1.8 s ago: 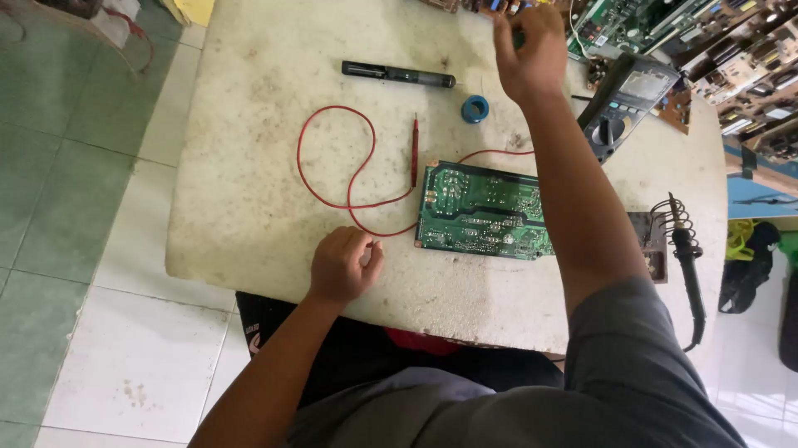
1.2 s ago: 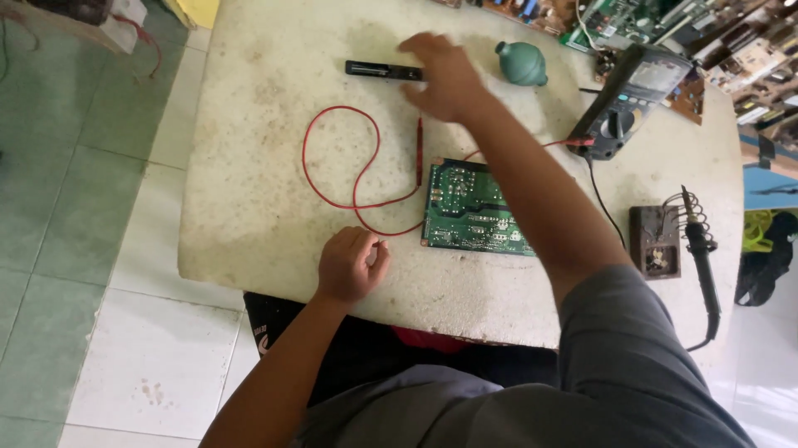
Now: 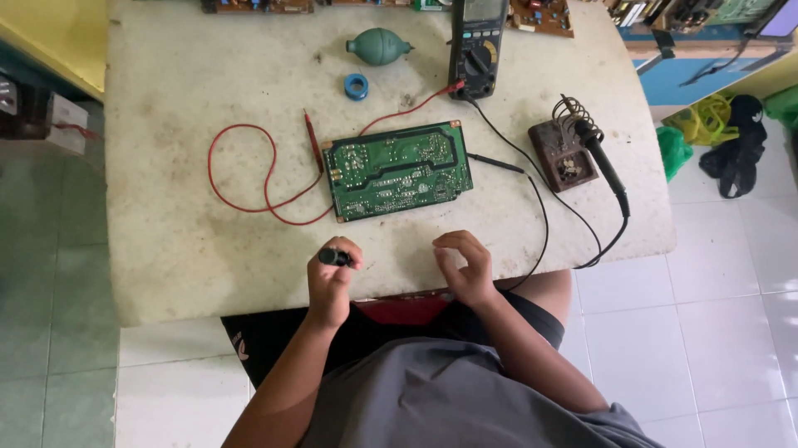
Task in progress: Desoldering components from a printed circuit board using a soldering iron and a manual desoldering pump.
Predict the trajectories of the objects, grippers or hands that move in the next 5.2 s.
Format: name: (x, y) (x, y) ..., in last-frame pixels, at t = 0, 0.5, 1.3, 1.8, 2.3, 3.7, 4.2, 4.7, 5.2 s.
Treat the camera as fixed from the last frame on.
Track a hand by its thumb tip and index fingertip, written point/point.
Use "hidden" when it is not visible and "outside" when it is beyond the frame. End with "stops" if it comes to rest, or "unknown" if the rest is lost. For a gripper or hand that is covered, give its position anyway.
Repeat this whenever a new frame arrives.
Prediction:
black and silver desoldering pump: (337, 258) (328, 255) (362, 249) (322, 259) (307, 261) (380, 186) (389, 164) (387, 174) (387, 176)
black soldering iron: (600, 156) (600, 156) (600, 156) (602, 147) (627, 159) (520, 203) (524, 209) (517, 212) (512, 214)
left hand: (347, 267)/(360, 265) (303, 254)/(351, 260) (369, 257)/(358, 245) (344, 260)/(341, 255) (323, 258)/(323, 253) (391, 182)/(386, 170) (406, 159)/(402, 151) (398, 169)/(396, 163) (398, 169)/(397, 164)
right hand: (438, 248)/(435, 245) (435, 252)/(434, 250) (478, 229)/(474, 224) (611, 145)/(621, 141) (642, 155)/(631, 152) (517, 204)/(523, 198) (520, 208)/(529, 204) (512, 210)/(523, 211) (506, 211)/(518, 214)

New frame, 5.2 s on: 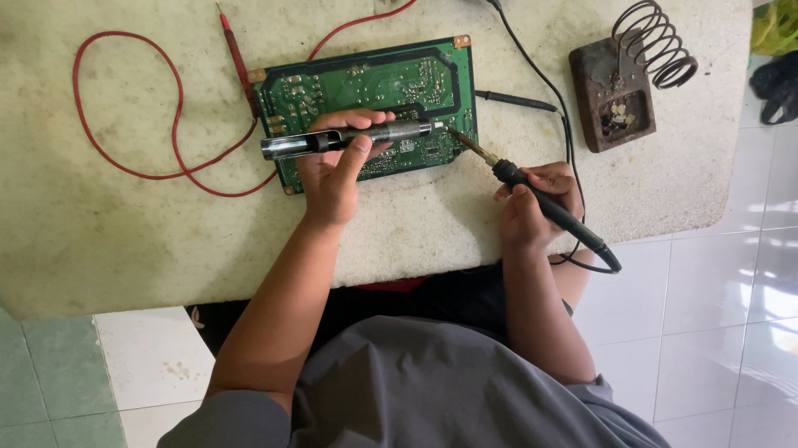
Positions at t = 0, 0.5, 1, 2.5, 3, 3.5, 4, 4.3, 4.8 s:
black and silver desoldering pump: (352, 137) (352, 138) (352, 139) (356, 139) (356, 140) (357, 139) (356, 142) (274, 165) (286, 255)
black soldering iron: (524, 187) (520, 189) (516, 192) (511, 196) (510, 197) (509, 196) (512, 195) (543, 192) (544, 204)
left hand: (365, 135)/(365, 124) (367, 138)/(366, 125) (370, 139)/(367, 126) (378, 138)/(375, 127) (378, 138)/(375, 128) (378, 138)/(375, 127) (377, 140)/(375, 133) (297, 169)/(295, 165) (264, 275)/(313, 259)
right hand: (517, 183)/(533, 188) (513, 185)/(528, 190) (509, 188)/(523, 196) (503, 193)/(515, 195) (502, 191)/(514, 196) (501, 191)/(513, 195) (504, 194)/(517, 197) (541, 195)/(549, 194) (536, 191)/(545, 191)

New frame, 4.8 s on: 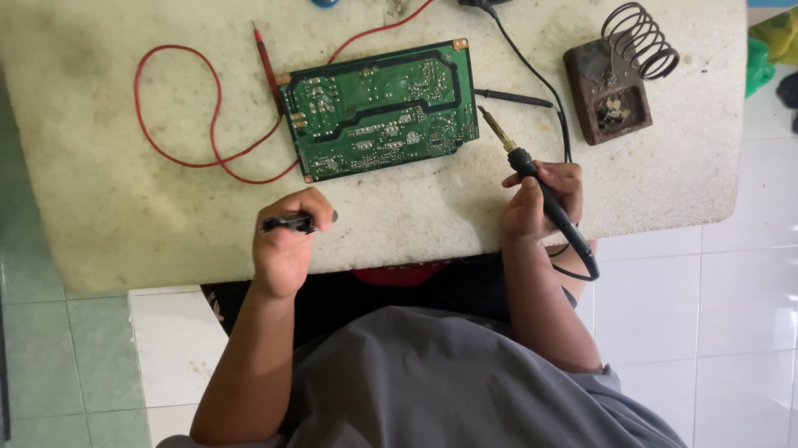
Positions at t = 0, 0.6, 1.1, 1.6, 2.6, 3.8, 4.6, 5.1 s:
black and silver desoldering pump: (299, 221) (273, 213) (260, 228) (310, 164) (358, 92) (323, 245) (342, 232) (278, 234)
black soldering iron: (532, 180) (535, 181) (535, 160) (532, 137) (523, 135) (537, 133) (540, 132) (541, 140)
left hand: (280, 233)/(324, 231) (267, 208)/(283, 205) (283, 222)/(274, 220) (312, 157)/(311, 150) (372, 85)/(368, 82) (304, 282)/(343, 261) (347, 241)/(340, 219) (296, 233)/(288, 226)
right hand: (531, 176)/(541, 178) (532, 175)/(539, 177) (526, 149)/(532, 146) (520, 128)/(530, 130) (512, 130)/(525, 130) (535, 129)/(545, 130) (533, 125)/(542, 126) (540, 133)/(544, 131)

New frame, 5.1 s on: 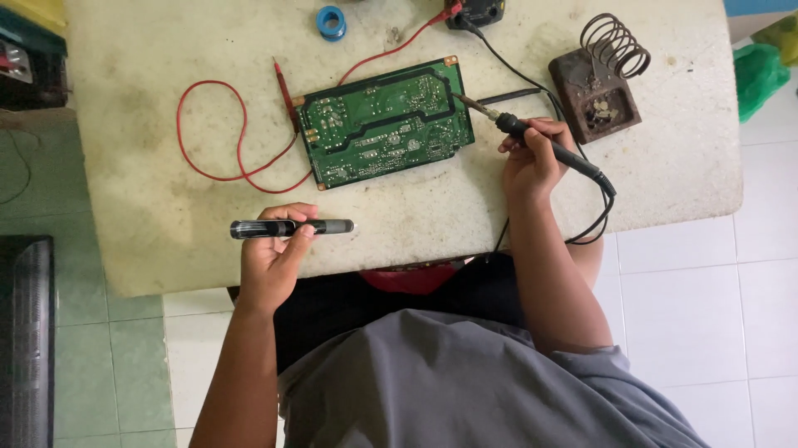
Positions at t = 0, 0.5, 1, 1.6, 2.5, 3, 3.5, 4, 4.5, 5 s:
black and silver desoldering pump: (293, 228) (283, 218) (338, 153) (333, 146) (324, 158) (295, 215) (309, 219) (313, 208) (285, 217) (287, 179)
black soldering iron: (532, 139) (519, 151) (493, 176) (487, 173) (494, 174) (502, 171) (500, 172) (499, 172) (500, 173) (498, 161)
left hand: (308, 227)/(302, 221) (290, 213)/(286, 206) (350, 150)/(345, 143) (334, 145)/(330, 139) (321, 153)/(320, 150) (277, 232)/(314, 229) (285, 240)/(335, 214) (310, 206)/(315, 197) (300, 212)/(299, 210) (288, 171)/(293, 165)
right hand: (530, 133)/(534, 131) (513, 146)/(519, 141) (480, 170)/(489, 170) (474, 170)/(483, 169) (482, 167)/(491, 168) (495, 168)/(503, 168) (494, 168)/(501, 168) (495, 169)/(502, 167) (497, 172)/(504, 169) (495, 158)/(498, 153)

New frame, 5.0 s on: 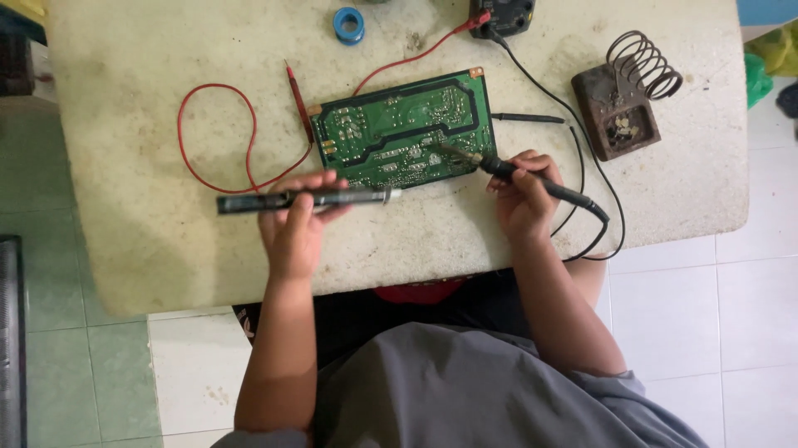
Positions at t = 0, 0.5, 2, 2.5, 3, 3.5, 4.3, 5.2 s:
black and silver desoldering pump: (308, 199) (341, 117) (351, 118) (344, 118) (316, 220) (313, 221) (298, 215) (300, 147)
black soldering iron: (520, 178) (523, 141) (522, 143) (524, 138) (530, 138) (535, 138) (535, 138) (522, 136)
left hand: (309, 191)/(314, 183) (341, 105)/(345, 105) (362, 112)/(363, 108) (343, 112)/(350, 108) (266, 263)/(340, 236) (299, 231)/(341, 229) (292, 213)/(282, 202) (299, 147)/(282, 133)
right hand: (517, 174)/(520, 170) (513, 141)/(524, 136) (508, 144)/(520, 141) (520, 140)/(531, 136) (527, 140)/(537, 136) (526, 138)/(535, 134) (526, 137)/(533, 132) (505, 134)/(516, 130)

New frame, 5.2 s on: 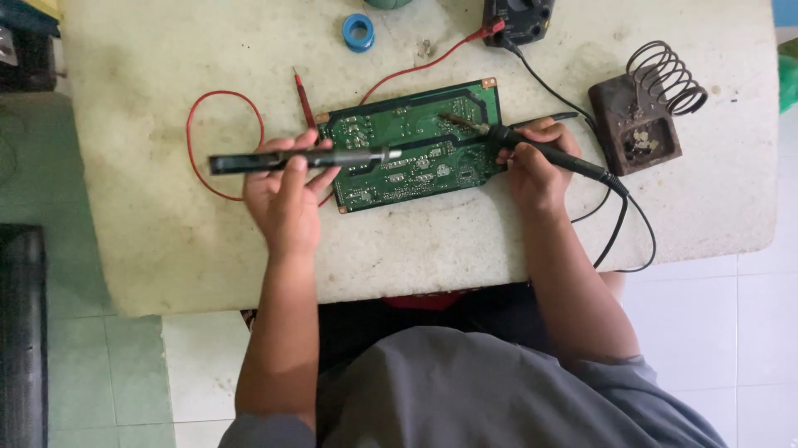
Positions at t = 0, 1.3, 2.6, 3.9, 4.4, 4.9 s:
black and silver desoldering pump: (305, 159) (356, 121) (311, 225) (300, 219) (283, 226) (286, 211)
black soldering iron: (534, 148) (531, 148) (545, 142) (541, 147) (516, 163) (516, 166)
left hand: (304, 160)/(288, 145) (362, 118)/(349, 109) (270, 250)/(325, 240) (302, 225)/(315, 222) (308, 234)/(303, 214) (299, 213)/(293, 195)
right hand: (516, 146)/(528, 142) (517, 146)/(527, 141) (538, 141)/(545, 136) (533, 144)/(538, 140) (496, 163)/(505, 150) (497, 165)/(506, 157)

